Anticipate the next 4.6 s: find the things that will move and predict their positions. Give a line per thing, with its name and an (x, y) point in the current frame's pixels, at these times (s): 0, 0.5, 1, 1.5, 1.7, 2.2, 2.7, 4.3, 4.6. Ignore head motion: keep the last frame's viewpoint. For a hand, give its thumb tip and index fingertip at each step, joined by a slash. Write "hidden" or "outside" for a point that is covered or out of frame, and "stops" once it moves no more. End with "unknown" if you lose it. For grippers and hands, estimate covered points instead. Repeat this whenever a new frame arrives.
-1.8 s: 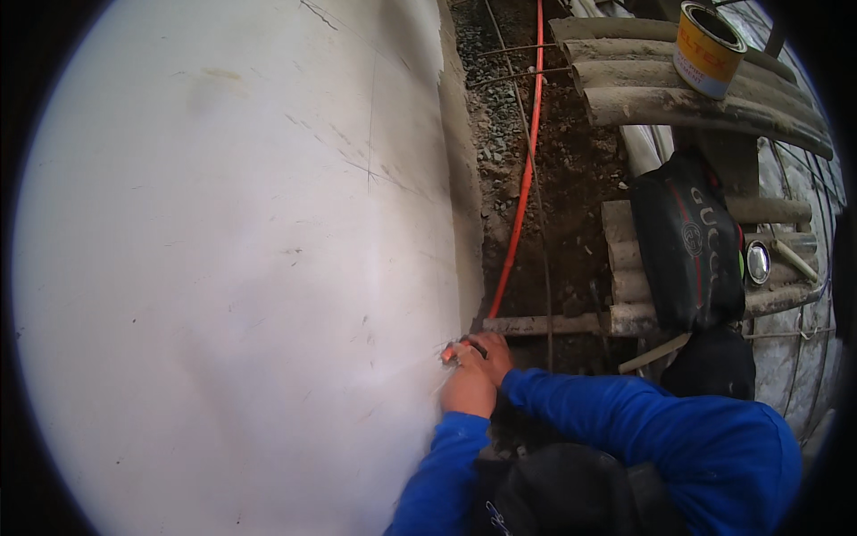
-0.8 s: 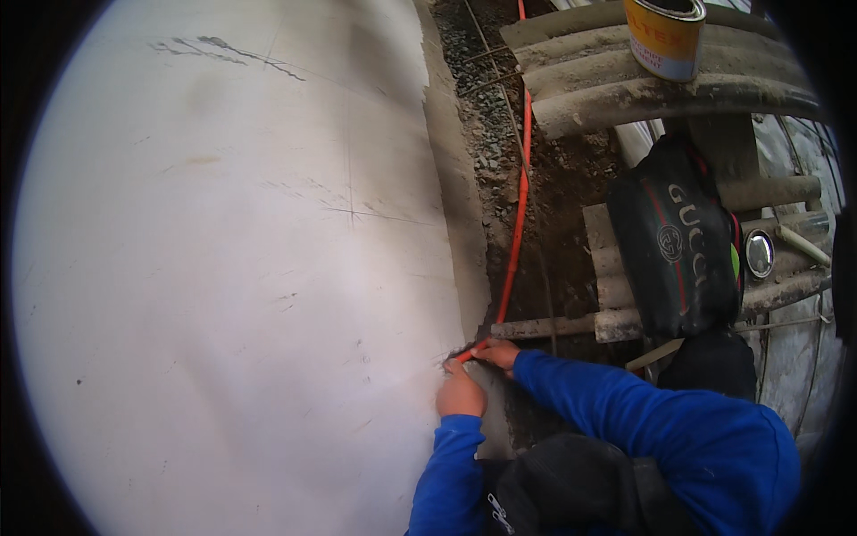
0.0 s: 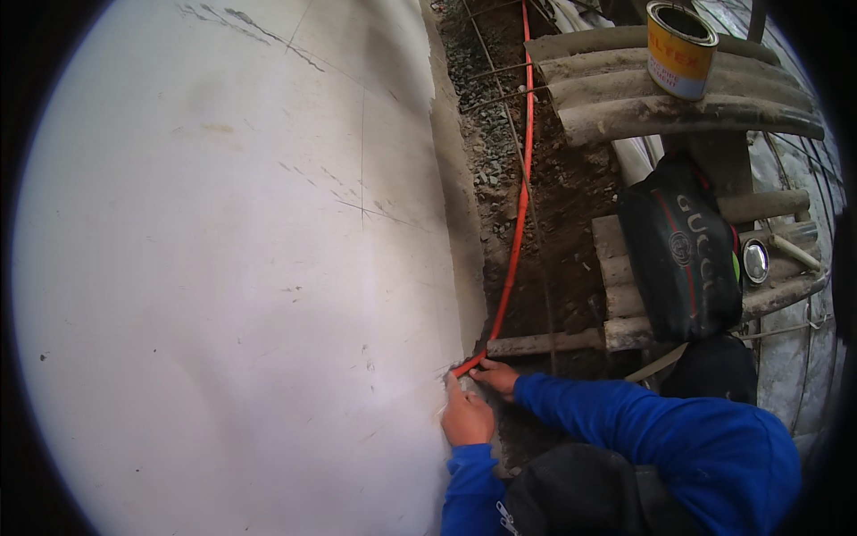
orange conduit pipe: (522, 208) (524, 202) (524, 190) (524, 181) (525, 187) stops
left hand: (474, 396)/(449, 375) (480, 384)/(454, 373) (481, 375)/(467, 370) (484, 371)/(467, 368) (483, 374)/(465, 369) (484, 374)/(467, 366) (498, 382)/(489, 380) unknown
right hand: (470, 371)/(467, 363) (471, 364)/(465, 362) (475, 366)/(477, 360) (560, 429)/(558, 406) (567, 422)/(561, 396) (563, 417)/(560, 395) (563, 418)/(555, 394) (560, 425)/(554, 404) (562, 422)/(555, 401)

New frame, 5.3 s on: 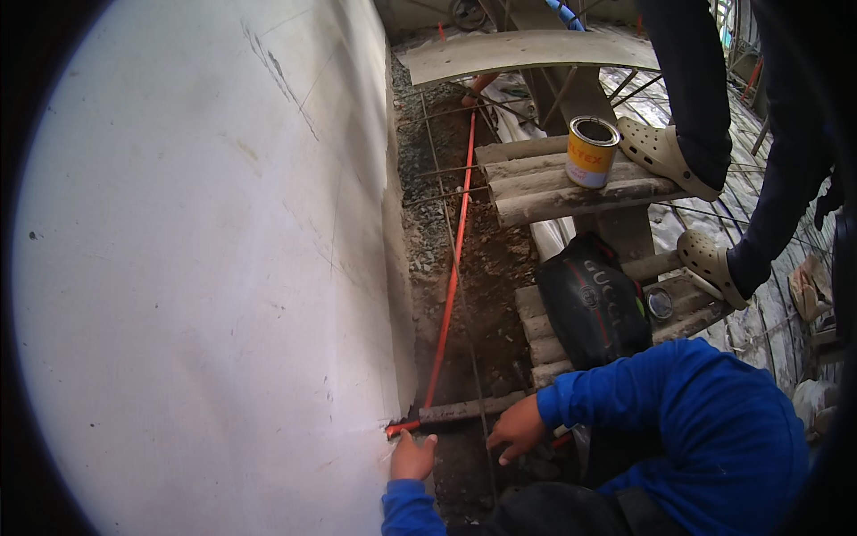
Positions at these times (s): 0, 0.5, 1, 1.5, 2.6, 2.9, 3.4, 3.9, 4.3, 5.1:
orange conduit pipe: (454, 273) (454, 273) (454, 273) (454, 273) (454, 273) (454, 273) (453, 273) (457, 275) (458, 277) (444, 308)
right hand: (504, 462)/(492, 446) (503, 462)/(492, 446) (504, 464)/(493, 450) (507, 468)/(493, 452) (512, 464)/(499, 448) (512, 464)/(498, 448) (454, 435)/(453, 429) (439, 348)/(447, 328) (444, 318)/(448, 303) (439, 287)/(440, 284)

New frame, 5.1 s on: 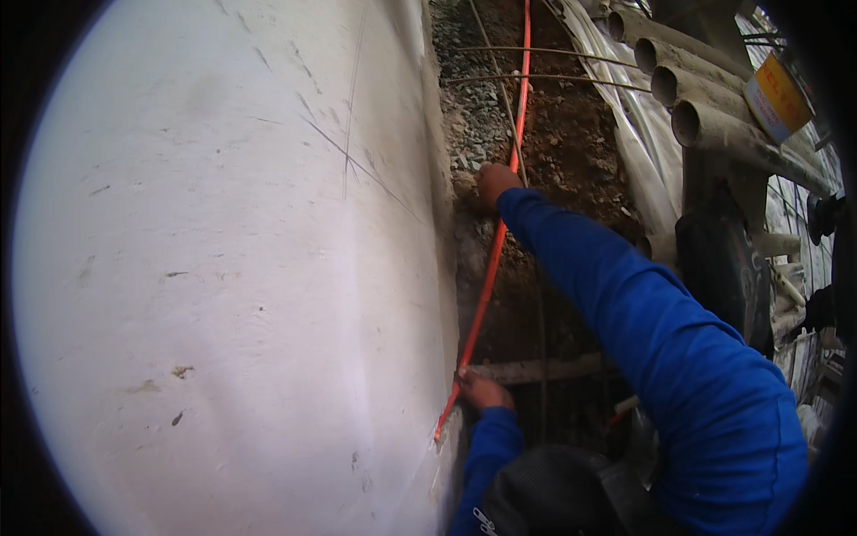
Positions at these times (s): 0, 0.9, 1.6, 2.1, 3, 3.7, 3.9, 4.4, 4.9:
orange conduit pipe: (502, 228) (508, 198) (501, 204) (505, 171) (508, 169) (518, 179) stops
left hand: (459, 370)/(456, 371) (458, 370)/(454, 366) (459, 369)/(459, 368) (457, 362)/(459, 358) (488, 371)/(482, 373) (691, 441)/(674, 407) (666, 431)/(646, 401) (644, 424)/(618, 404) (528, 412)/(517, 396)
right hand: (487, 195)/(487, 191) (487, 241)/(493, 231) (476, 270)/(487, 271) (473, 270)/(481, 269) (623, 503)/(606, 469) (660, 415)/(650, 392) (662, 405)/(652, 382) (683, 453)/(661, 425) (683, 445)/(662, 414)

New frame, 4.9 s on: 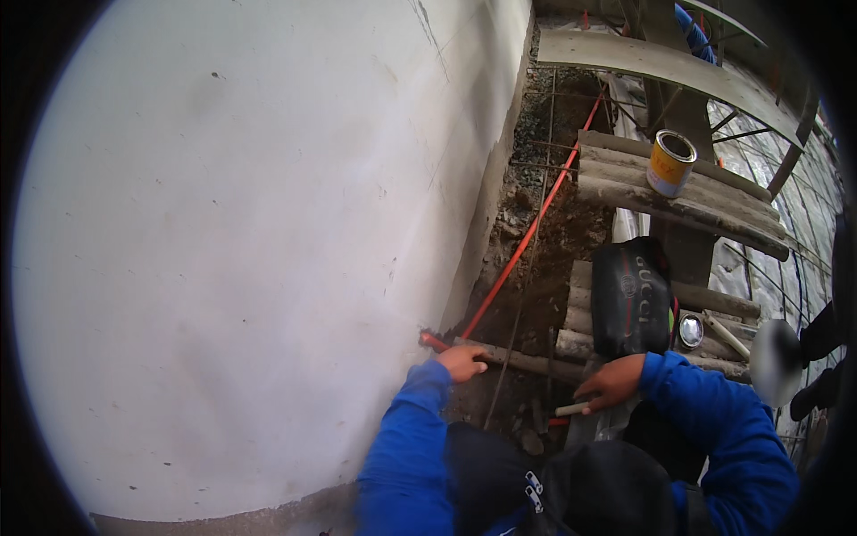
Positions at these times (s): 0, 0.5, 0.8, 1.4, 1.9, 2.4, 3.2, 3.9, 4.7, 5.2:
orange conduit pipe: (525, 241) (532, 237) (533, 235) (534, 228) (538, 223) (530, 232) stops
round metal can lid: (690, 330) (690, 330) (690, 330) (690, 330) (690, 330) (690, 330) (690, 330) (690, 330) (718, 216) (681, 126)
left hand: (485, 366)/(483, 359) (457, 351)/(462, 351) (449, 340)/(447, 339) (455, 337)/(462, 340) (460, 340)/(461, 341) (474, 353)/(480, 346) (570, 360)/(551, 365) (576, 371)/(553, 376) (560, 361)/(537, 364) (564, 348)/(544, 353)
right hand: (585, 415)/(578, 397) (610, 425)/(612, 415) (617, 422)/(621, 415) (612, 414)/(619, 406) (613, 414)/(620, 405) (599, 416)/(604, 408) (560, 425)/(585, 420) (631, 361)/(637, 354) (713, 246)/(721, 202) (691, 148)/(678, 107)

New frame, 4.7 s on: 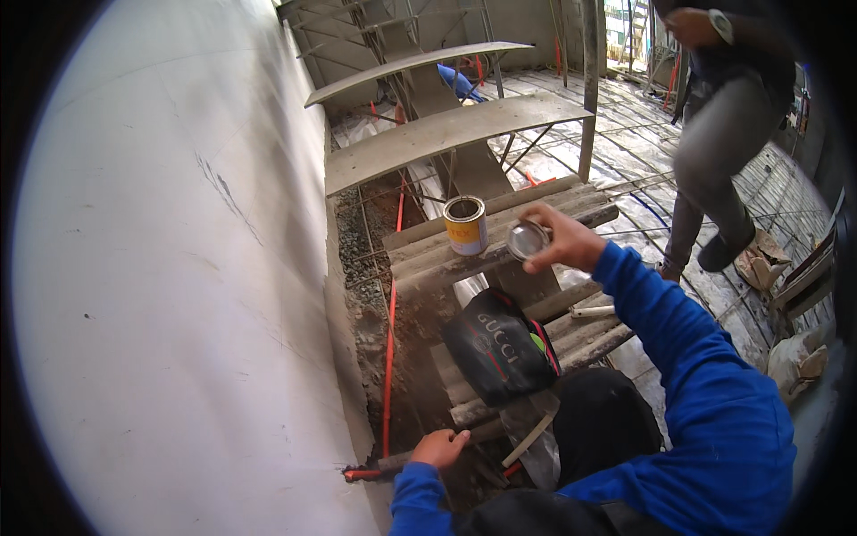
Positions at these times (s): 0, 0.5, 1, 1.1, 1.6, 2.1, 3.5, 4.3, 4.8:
round metal can lid: (526, 240) (465, 185) (462, 198) (460, 198) hidden hidden (469, 205) hidden hidden
yellow and white pipe cement can: (466, 226) (466, 226) (466, 226) (466, 226) (466, 226) (466, 226) (466, 226) (463, 236) (439, 234)
left hand: (469, 430)/(454, 443) (466, 419)/(455, 431) (465, 415)/(455, 428) (465, 415)/(455, 427) (466, 416)/(453, 421) (468, 416)/(454, 421) (468, 415)/(457, 426) (468, 419)/(458, 432) (470, 413)/(457, 420)
right hand: (533, 267)/(525, 226) (480, 198)/(457, 170) (450, 208)/(454, 180) (446, 212)/(451, 187) (448, 219)/(453, 190) (443, 227)/(445, 204) (469, 212)/(474, 208) (438, 227)/(445, 208) (421, 229)/(423, 205)

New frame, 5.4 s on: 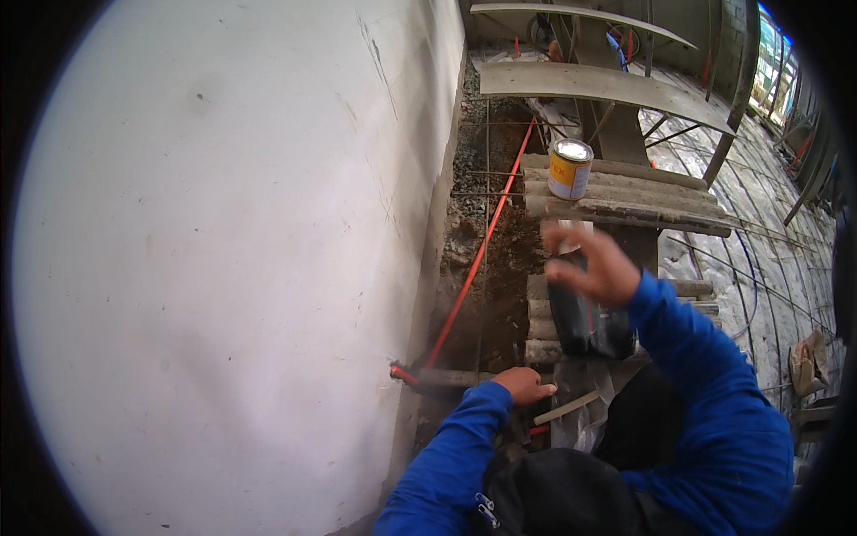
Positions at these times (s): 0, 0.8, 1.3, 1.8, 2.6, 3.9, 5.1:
left hand: (553, 387)/(533, 390) (490, 381)/(484, 380) (427, 378)/(422, 380) (422, 384)/(418, 390) (470, 360)/(457, 350) (456, 369)/(441, 362) (455, 371)/(446, 364)
right hand: (553, 273)/(551, 234) (533, 367)/(525, 350) (542, 362)/(537, 345) (536, 373)/(530, 361) (531, 341)/(545, 337) (527, 309)/(542, 297) (482, 346)/(489, 332)

